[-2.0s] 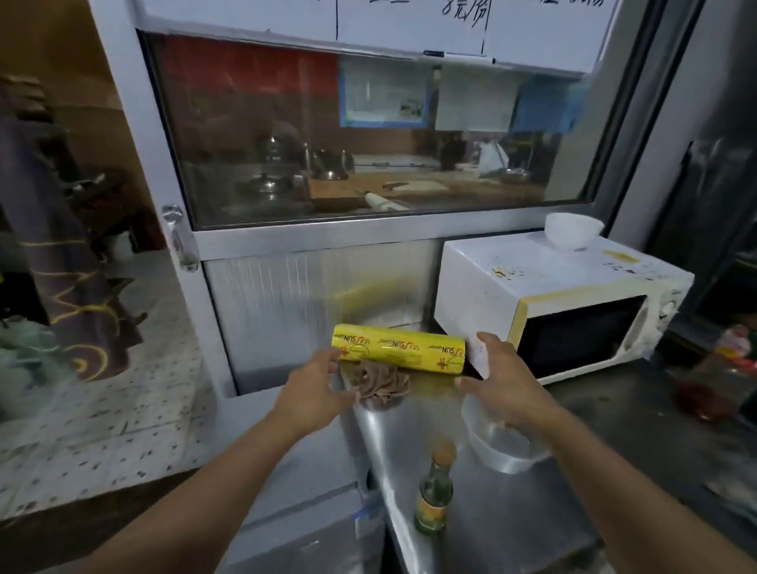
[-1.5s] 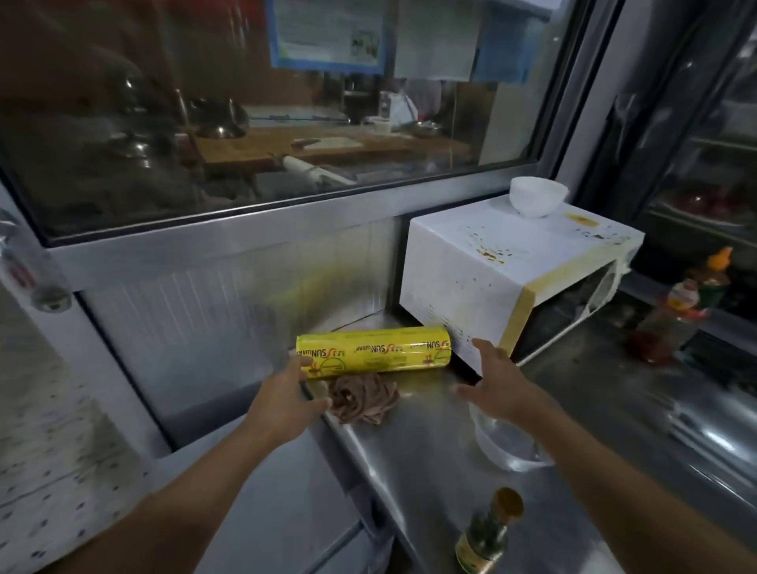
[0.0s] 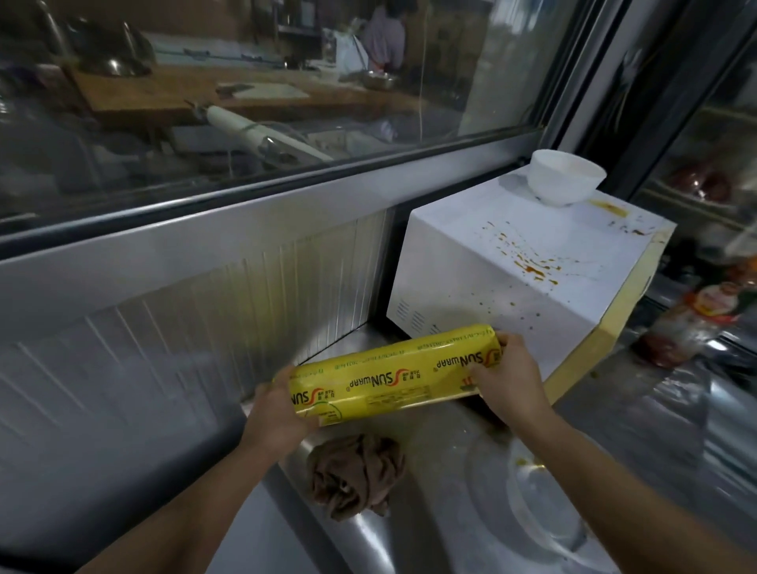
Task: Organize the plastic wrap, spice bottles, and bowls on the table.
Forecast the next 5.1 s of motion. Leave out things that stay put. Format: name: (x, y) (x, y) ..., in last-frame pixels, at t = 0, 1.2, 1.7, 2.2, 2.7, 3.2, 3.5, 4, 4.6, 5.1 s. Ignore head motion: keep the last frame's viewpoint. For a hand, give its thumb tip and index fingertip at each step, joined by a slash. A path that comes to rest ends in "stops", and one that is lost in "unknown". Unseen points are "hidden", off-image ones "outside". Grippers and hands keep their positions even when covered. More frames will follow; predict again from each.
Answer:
yellow plastic wrap roll: (395, 375) (349, 336) (350, 317) (389, 281) (392, 273) (391, 277) stops
clear plastic bowl: (563, 503) (563, 503) (563, 503) (563, 503) (563, 503) (563, 503) (563, 503) (563, 503) (563, 487) (561, 497)
left hand: (322, 419)/(295, 362) (371, 356)/(327, 271) (373, 342)/(326, 270) (409, 298)/(365, 252) (411, 293)/(372, 252) (398, 304)/(362, 246) (409, 356)/(378, 276) outside/(477, 446) outside outside
right hand: (472, 362)/(484, 335) (374, 295)/(412, 208) (350, 285)/(370, 220) (395, 248)/(409, 197) (400, 239)/(415, 195) (426, 259)/(452, 199) (462, 316)/(491, 253) (623, 487)/(644, 414) outside outside/(678, 528)

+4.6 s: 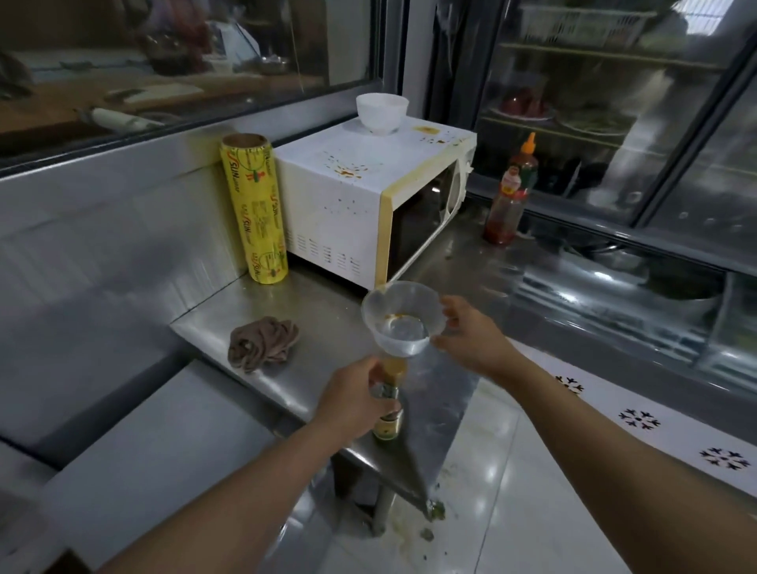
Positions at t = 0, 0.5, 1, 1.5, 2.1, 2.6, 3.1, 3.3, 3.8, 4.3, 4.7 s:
small green glass bottle: (388, 405) (366, 376) (262, 280) (237, 258) stops
left hand: (400, 405)/(390, 376) (373, 352)/(364, 342) (268, 261)/(258, 250) (238, 237)/(227, 235) (236, 242)/(225, 236) (271, 250)/(248, 234) (399, 286)/(372, 267) (466, 298)/(438, 274) (560, 274)/(526, 253) (544, 212)/(516, 200) (521, 198)/(494, 189)
right hand: (431, 336)/(438, 296) (406, 318)/(410, 283) (325, 268)/(336, 240) (302, 261)/(314, 237) (303, 257)/(318, 236) (337, 259)/(351, 232) (466, 291)/(477, 256) (539, 302)/(545, 267) (630, 278)/(639, 245) (590, 212)/(595, 190) (554, 187)/(564, 163)

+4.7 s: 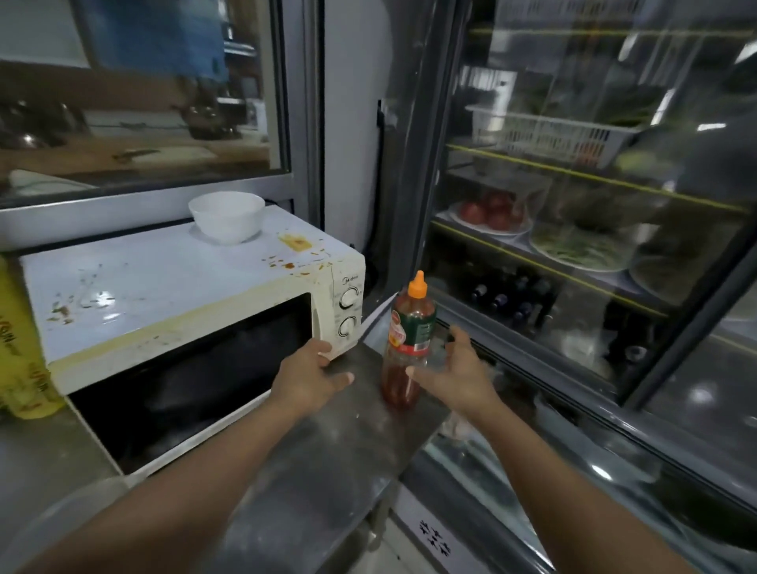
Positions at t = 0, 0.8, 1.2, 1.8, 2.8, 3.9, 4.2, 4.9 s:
small white bowl: (227, 217) (227, 217) (227, 217) (227, 217) (228, 216) (167, 360) (69, 490) (91, 556)
red sauce bottle with orange cap: (409, 343) (407, 339) (405, 308) (387, 259) (377, 251) (336, 343) (290, 398) (232, 453)
left hand: (353, 377)/(329, 349) (355, 359)/(326, 343) (353, 330)/(320, 317) (299, 248)/(265, 239) (223, 211)/(193, 221) (139, 390)/(97, 378) (27, 545)/outside outside
right hand: (406, 369)/(445, 326) (393, 337)/(417, 311) (391, 304)/(412, 277) (363, 244)/(392, 221) (351, 234)/(383, 213) (306, 344)/(336, 293) (254, 413)/(285, 345) (175, 476)/(226, 404)

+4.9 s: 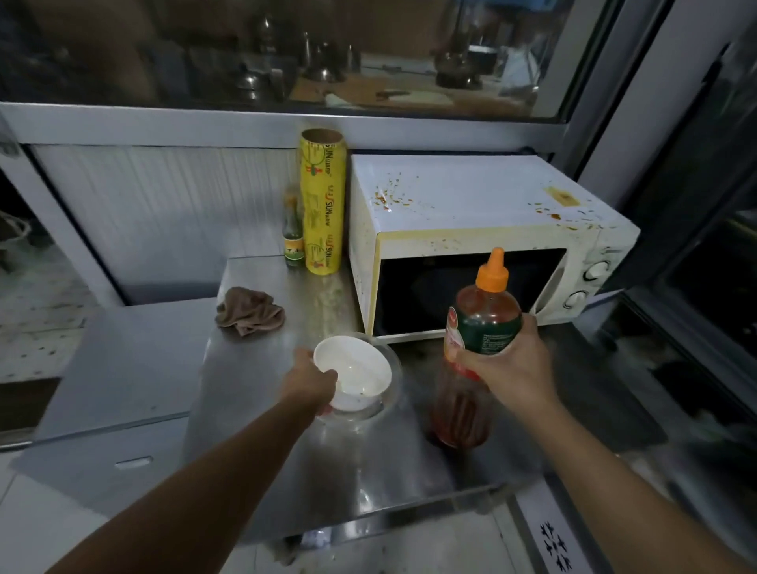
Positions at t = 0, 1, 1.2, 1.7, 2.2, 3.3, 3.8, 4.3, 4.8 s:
clear plastic bowl: (361, 383) (352, 383) (354, 383) (316, 390) (212, 371) (116, 260) (164, 256) (174, 260) (176, 274)
small white bowl: (352, 373) (345, 384) (346, 386) (308, 392) (207, 371) (119, 266) (163, 260) (172, 264) (174, 277)
red sauce bottle with orange cap: (477, 355) (459, 351) (460, 352) (436, 343) (345, 297) (217, 200) (248, 205) stops
left hand: (328, 372)/(314, 358) (330, 395)/(299, 374) (312, 401)/(305, 376) (268, 411)/(260, 385) (150, 394)/(141, 365) (79, 271)/(90, 256) (131, 263)/(136, 250) (143, 265)/(149, 254) (144, 279)/(156, 267)
right hand: (446, 348)/(492, 313) (431, 349)/(473, 310) (432, 351)/(473, 314) (408, 345)/(448, 301) (309, 297)/(359, 251) (191, 188)/(241, 171) (227, 197)/(268, 188) (231, 212)/(270, 190) (223, 308)/(248, 283)

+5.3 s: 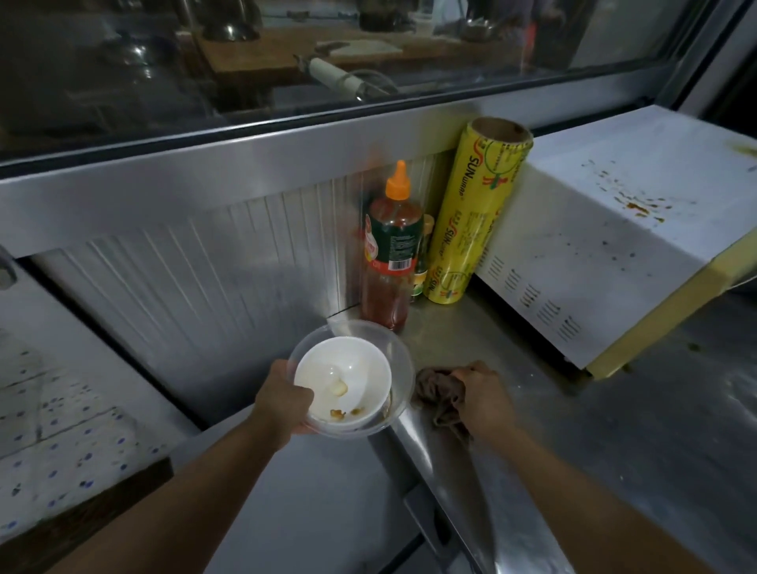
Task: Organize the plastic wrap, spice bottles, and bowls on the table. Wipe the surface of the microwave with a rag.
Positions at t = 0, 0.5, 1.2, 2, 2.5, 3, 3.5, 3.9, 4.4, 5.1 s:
clear plastic bowl: (350, 379) (408, 362) (412, 356) stops
small white bowl: (343, 381) (400, 365) (406, 362) stops
brown rag: (441, 400) (482, 429) (491, 431) (689, 448) outside outside outside outside outside outside
left hand: (308, 399)/(301, 370) (369, 380)/(361, 355) (391, 400)/(377, 393) (636, 405)/(658, 417) outside outside outside outside outside outside
right hand: (454, 393)/(444, 373) (500, 423)/(489, 397) (518, 431)/(504, 403) outside/(743, 444) outside outside outside outside outside outside

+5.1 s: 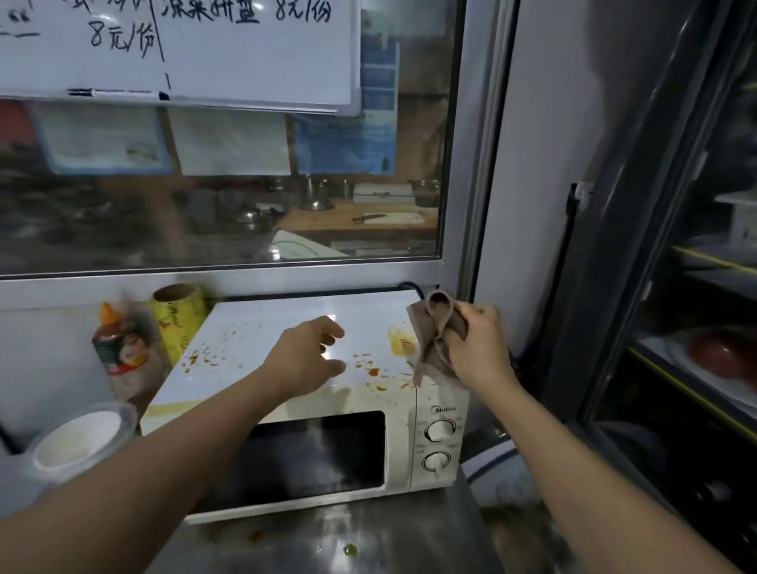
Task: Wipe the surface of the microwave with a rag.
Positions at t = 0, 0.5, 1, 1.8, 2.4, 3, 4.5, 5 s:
brown rag: (433, 335) (364, 370) (418, 354) (390, 303) (303, 309) (225, 338) (249, 390) (215, 399)
left hand: (346, 363)/(342, 332) (306, 409)/(298, 359) (312, 363)/(304, 341) (313, 334)/(319, 319) (273, 328)/(268, 305) (204, 360)/(186, 328) (165, 420)/(165, 374) (180, 410)/(191, 382)
right hand: (449, 328)/(444, 307) (362, 370)/(357, 348) (423, 362)/(422, 341) (400, 308)/(389, 295) (304, 317)/(291, 300) (229, 346)/(209, 331) (257, 407)/(242, 374) (198, 426)/(191, 389)

